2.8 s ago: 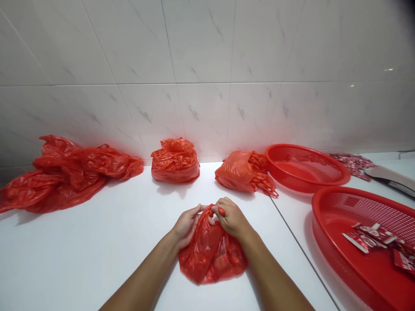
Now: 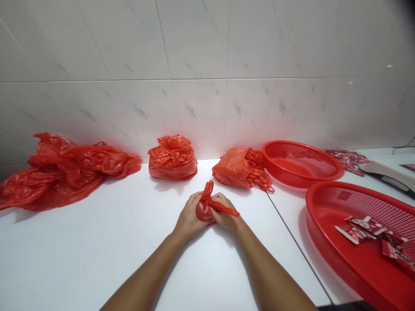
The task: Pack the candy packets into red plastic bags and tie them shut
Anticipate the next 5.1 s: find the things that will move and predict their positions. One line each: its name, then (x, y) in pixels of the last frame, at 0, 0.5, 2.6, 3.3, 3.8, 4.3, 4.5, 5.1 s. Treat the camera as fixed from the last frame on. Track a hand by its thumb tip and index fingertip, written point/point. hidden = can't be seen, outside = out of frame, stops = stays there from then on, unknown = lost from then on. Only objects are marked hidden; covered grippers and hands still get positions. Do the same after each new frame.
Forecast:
red plastic bag: hidden hidden hidden (177, 94) (222, 196) (219, 198) (228, 188) (210, 203)
red plastic bag: hidden hidden hidden (170, 91) (204, 201) (202, 211) (184, 196) (179, 142)
left hand: (213, 219)/(209, 197) (204, 214)/(206, 210) unknown
right hand: (209, 207)/(207, 211) (207, 211)/(209, 217) (214, 199)/(214, 205) (219, 194)/(219, 199) (231, 184)/(222, 185) (225, 187)/(224, 186) (237, 184)/(234, 186) (225, 190)/(220, 183)

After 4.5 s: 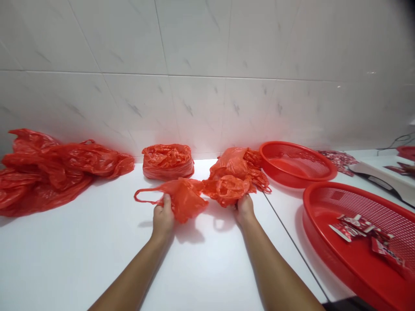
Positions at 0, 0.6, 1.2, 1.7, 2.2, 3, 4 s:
red plastic bag: (227, 189) (210, 205) (207, 204) (193, 206) (191, 207) (201, 210) (200, 225)
red plastic bag: (182, 198) (177, 142) (166, 148) stops
left hand: (171, 192)/(177, 204) (171, 147)/(157, 140) (186, 201)/(187, 203) (164, 194)/(169, 195) (165, 199)/(150, 187) (188, 211)/(189, 203) (192, 234)/(193, 213)
right hand: (236, 185)/(233, 188) (225, 192)/(219, 184) (228, 195)/(232, 181) (218, 198)/(216, 205) (231, 191)/(221, 188) (231, 192)/(225, 198) (214, 243)/(210, 203)

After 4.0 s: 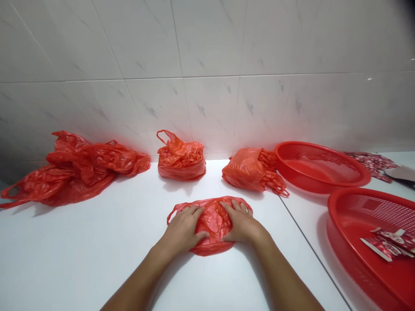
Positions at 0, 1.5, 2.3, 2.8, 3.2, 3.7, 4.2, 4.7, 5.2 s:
red plastic bag: (211, 225) (222, 219) (224, 217) (224, 221) (217, 227) (220, 227) (219, 227) stops
bunch of red and white candy packets: (391, 244) (391, 244) (333, 209) (294, 186) (231, 199) (246, 194) (239, 200) (244, 197) (251, 195)
left hand: (204, 233)/(205, 211) (212, 232)/(213, 209) (212, 231)/(214, 208) (213, 235)/(216, 212) (215, 224)/(216, 209) (203, 219)/(212, 219) (209, 217)/(211, 204) (204, 212)/(207, 208) (205, 225)/(210, 227)
right hand: (226, 244)/(222, 202) (332, 199)/(324, 193) unknown

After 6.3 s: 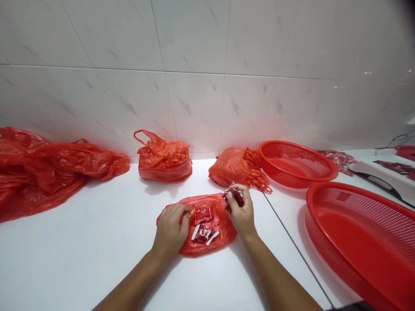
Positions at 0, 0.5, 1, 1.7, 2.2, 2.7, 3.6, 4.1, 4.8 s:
red plastic bag: (204, 227) (204, 227) (204, 229) (204, 229) (204, 229) (205, 229) (206, 216) (203, 217) (211, 234)
bunch of red and white candy packets: (234, 197) (232, 197) (230, 205) (238, 204) (203, 229) (203, 229) hidden hidden hidden
left hand: (185, 215)/(190, 215) (182, 211)/(189, 209) (181, 207)/(180, 205) (188, 222)/(187, 227) (183, 211)/(184, 210) (180, 217)/(172, 214) (126, 208)/(128, 180) (154, 203)/(150, 182) (211, 244)/(211, 238)
right hand: (228, 194)/(229, 191) (228, 194)/(231, 185) (223, 204)/(219, 191) (243, 196)/(238, 185) (224, 203)/(219, 191) (237, 196)/(241, 193) (252, 192)/(255, 170) (242, 193)/(255, 170) (222, 207)/(221, 181)

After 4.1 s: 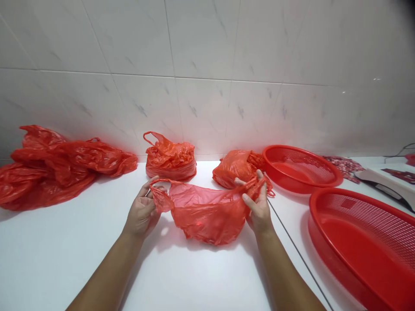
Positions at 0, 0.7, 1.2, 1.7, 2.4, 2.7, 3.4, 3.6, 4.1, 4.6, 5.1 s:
red plastic bag: (207, 214) (214, 231) (211, 232) (217, 235) (216, 242) (214, 248) (220, 240) (215, 238) (211, 241) (207, 207) (205, 214)
left hand: (163, 198)/(159, 179) (215, 241)/(214, 235) (212, 235)/(217, 223) (206, 220)/(206, 221) (206, 222)/(206, 212) (206, 217)/(210, 219) (208, 233)/(210, 211) (209, 232)/(210, 212) (204, 216)/(208, 218) (180, 198)/(179, 204) (206, 231)/(205, 200)
right hand: (245, 193)/(259, 172) (226, 206)/(226, 181) (210, 223)/(216, 232) (236, 198)/(223, 189) (213, 209)/(200, 213) (206, 220)/(204, 239) (213, 229)/(211, 229) (213, 226)/(211, 227) (210, 223)/(203, 219) (237, 192)/(234, 198) (214, 209)/(209, 218)

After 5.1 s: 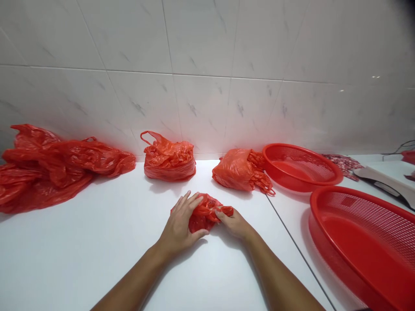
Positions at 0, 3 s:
red plastic bag: (167, 149) (172, 140)
left hand: (206, 231)/(204, 200) (172, 124)/(171, 128)
right hand: (214, 210)/(208, 218) (231, 198)/(232, 204)

